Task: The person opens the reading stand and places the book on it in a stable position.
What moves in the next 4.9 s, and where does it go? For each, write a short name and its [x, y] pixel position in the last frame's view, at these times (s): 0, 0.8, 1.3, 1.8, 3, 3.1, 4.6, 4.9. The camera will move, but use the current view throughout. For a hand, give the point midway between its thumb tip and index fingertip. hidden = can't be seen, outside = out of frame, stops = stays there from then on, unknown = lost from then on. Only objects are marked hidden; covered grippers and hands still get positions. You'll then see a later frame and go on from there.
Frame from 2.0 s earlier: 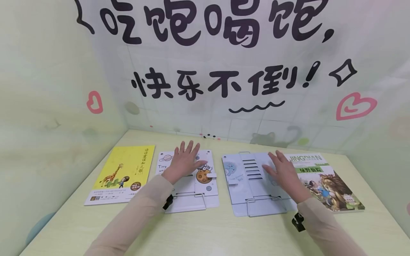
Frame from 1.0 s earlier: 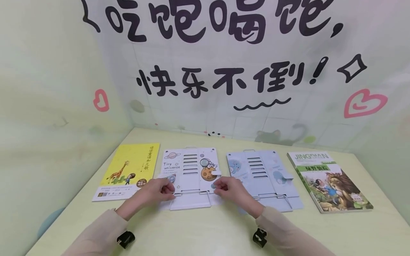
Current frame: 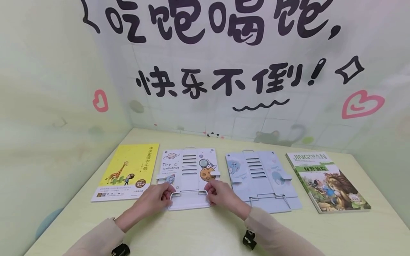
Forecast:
left hand: [167, 198] [167, 201] [166, 204] [166, 205] [160, 181] [158, 176] [157, 168] [157, 168]
right hand: [201, 195] [202, 197] [202, 199] [201, 200] [211, 180] [213, 175] [212, 165] [211, 165]

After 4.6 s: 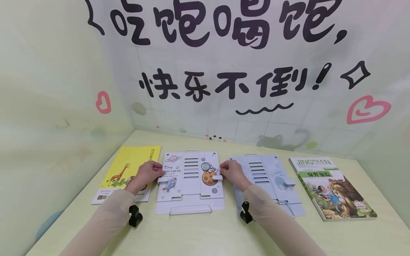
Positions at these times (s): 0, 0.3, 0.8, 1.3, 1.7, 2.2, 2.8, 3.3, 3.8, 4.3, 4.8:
left hand: [158, 170] [158, 170] [158, 169] [156, 166] [155, 165] [154, 165] [154, 166] [154, 165] [157, 142] [195, 138] [199, 142]

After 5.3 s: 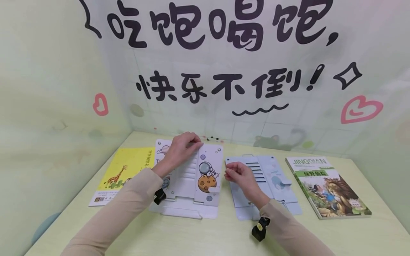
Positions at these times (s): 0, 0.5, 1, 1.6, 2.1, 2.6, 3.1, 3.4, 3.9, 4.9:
white astronaut-print reading stand: [186, 179] [182, 178] [176, 183] [171, 190] [168, 195] [168, 196] [169, 196] [172, 192] [175, 186] [173, 188]
left hand: [196, 143] [191, 147] [186, 156] [178, 163] [171, 169] [170, 171] [169, 168] [169, 163] [171, 155] [173, 158]
right hand: [221, 169] [220, 165] [215, 163] [209, 168] [207, 173] [208, 176] [211, 173] [215, 170] [221, 170] [204, 194]

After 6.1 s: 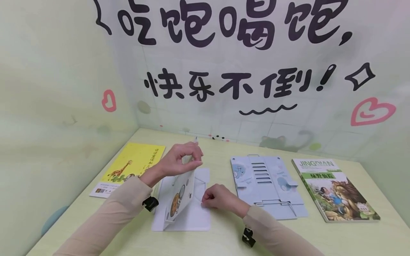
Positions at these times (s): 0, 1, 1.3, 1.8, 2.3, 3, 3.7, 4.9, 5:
white astronaut-print reading stand: [181, 190] [182, 190] [182, 190] [182, 190] [184, 187] [185, 187] [184, 179] [191, 165] [192, 165]
left hand: [193, 164] [196, 166] [196, 166] [197, 159] [187, 142] [186, 148] [169, 144] [157, 152] [157, 152]
right hand: [198, 204] [197, 206] [198, 206] [198, 208] [175, 224] [172, 215] [200, 195] [217, 162] [218, 160]

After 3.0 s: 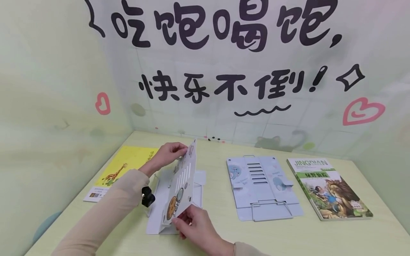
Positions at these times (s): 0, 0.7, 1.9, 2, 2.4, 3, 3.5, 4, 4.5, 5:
white astronaut-print reading stand: [181, 189] [180, 181] [187, 167] stops
left hand: [182, 150] [165, 146] [153, 154] [153, 154] [154, 155] [155, 155] [151, 154] [110, 161] [100, 171] [99, 172]
right hand: [168, 217] [196, 197] [213, 163] [213, 162] [214, 158] [214, 156] [215, 156] [176, 175] [139, 198] [135, 195]

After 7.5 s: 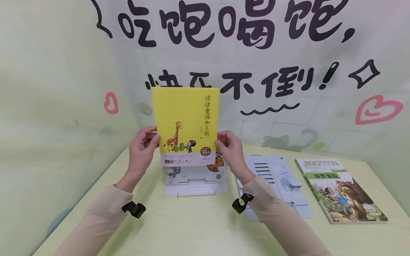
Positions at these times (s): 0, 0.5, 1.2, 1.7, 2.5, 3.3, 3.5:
yellow giraffe book: [187, 128] [194, 134] [194, 152] [194, 156] stops
left hand: [154, 132] [162, 139] [163, 154] [164, 156] [164, 155] [231, 192] [240, 197]
right hand: [210, 139] [215, 142] [213, 157] [214, 159] [226, 155] [278, 176] [288, 186]

